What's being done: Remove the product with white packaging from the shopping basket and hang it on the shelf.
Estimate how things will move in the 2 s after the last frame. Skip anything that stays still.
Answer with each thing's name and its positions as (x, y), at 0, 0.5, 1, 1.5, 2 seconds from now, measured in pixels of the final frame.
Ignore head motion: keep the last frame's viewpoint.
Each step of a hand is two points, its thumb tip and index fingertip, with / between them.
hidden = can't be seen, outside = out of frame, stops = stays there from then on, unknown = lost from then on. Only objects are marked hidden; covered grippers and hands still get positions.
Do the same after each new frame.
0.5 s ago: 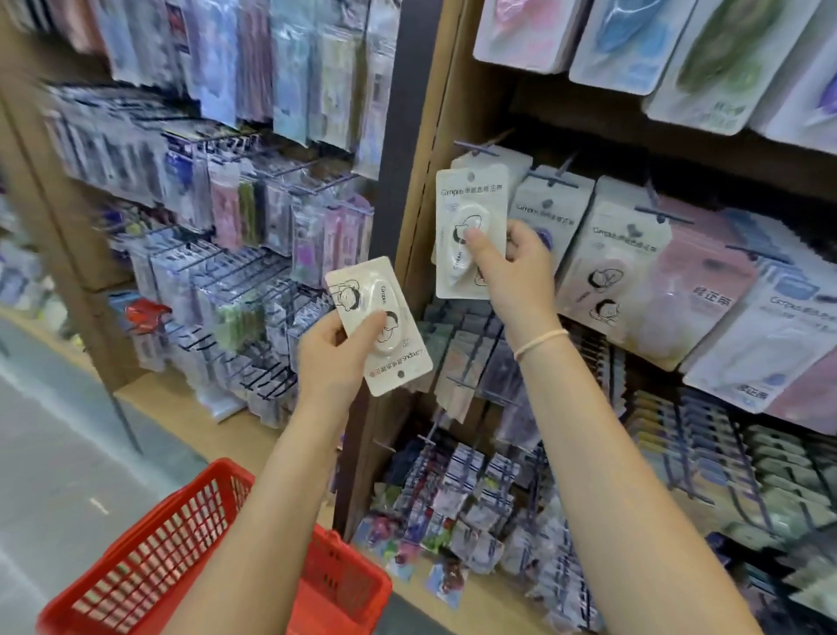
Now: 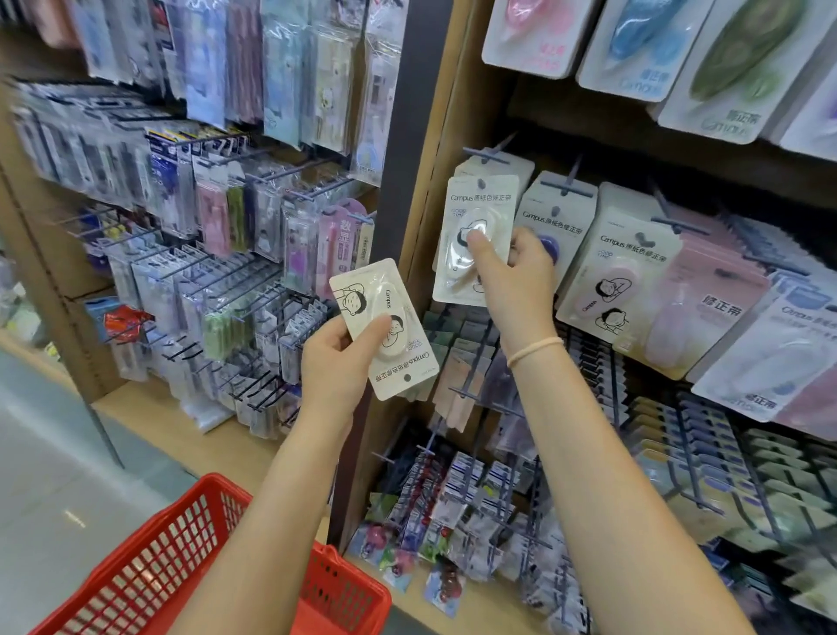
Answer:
white correction tape pack: (385, 327) (394, 314) (477, 314) (461, 267) (469, 239)
left hand: (382, 322)/(383, 315) (397, 325)/(378, 295) (445, 328)/(442, 310) (444, 288)/(439, 276) (447, 253)/(444, 241)
right hand: (475, 231)/(481, 229) (482, 290)/(482, 313) (508, 313)/(500, 295) (475, 274)/(491, 248) (483, 243)/(492, 206)

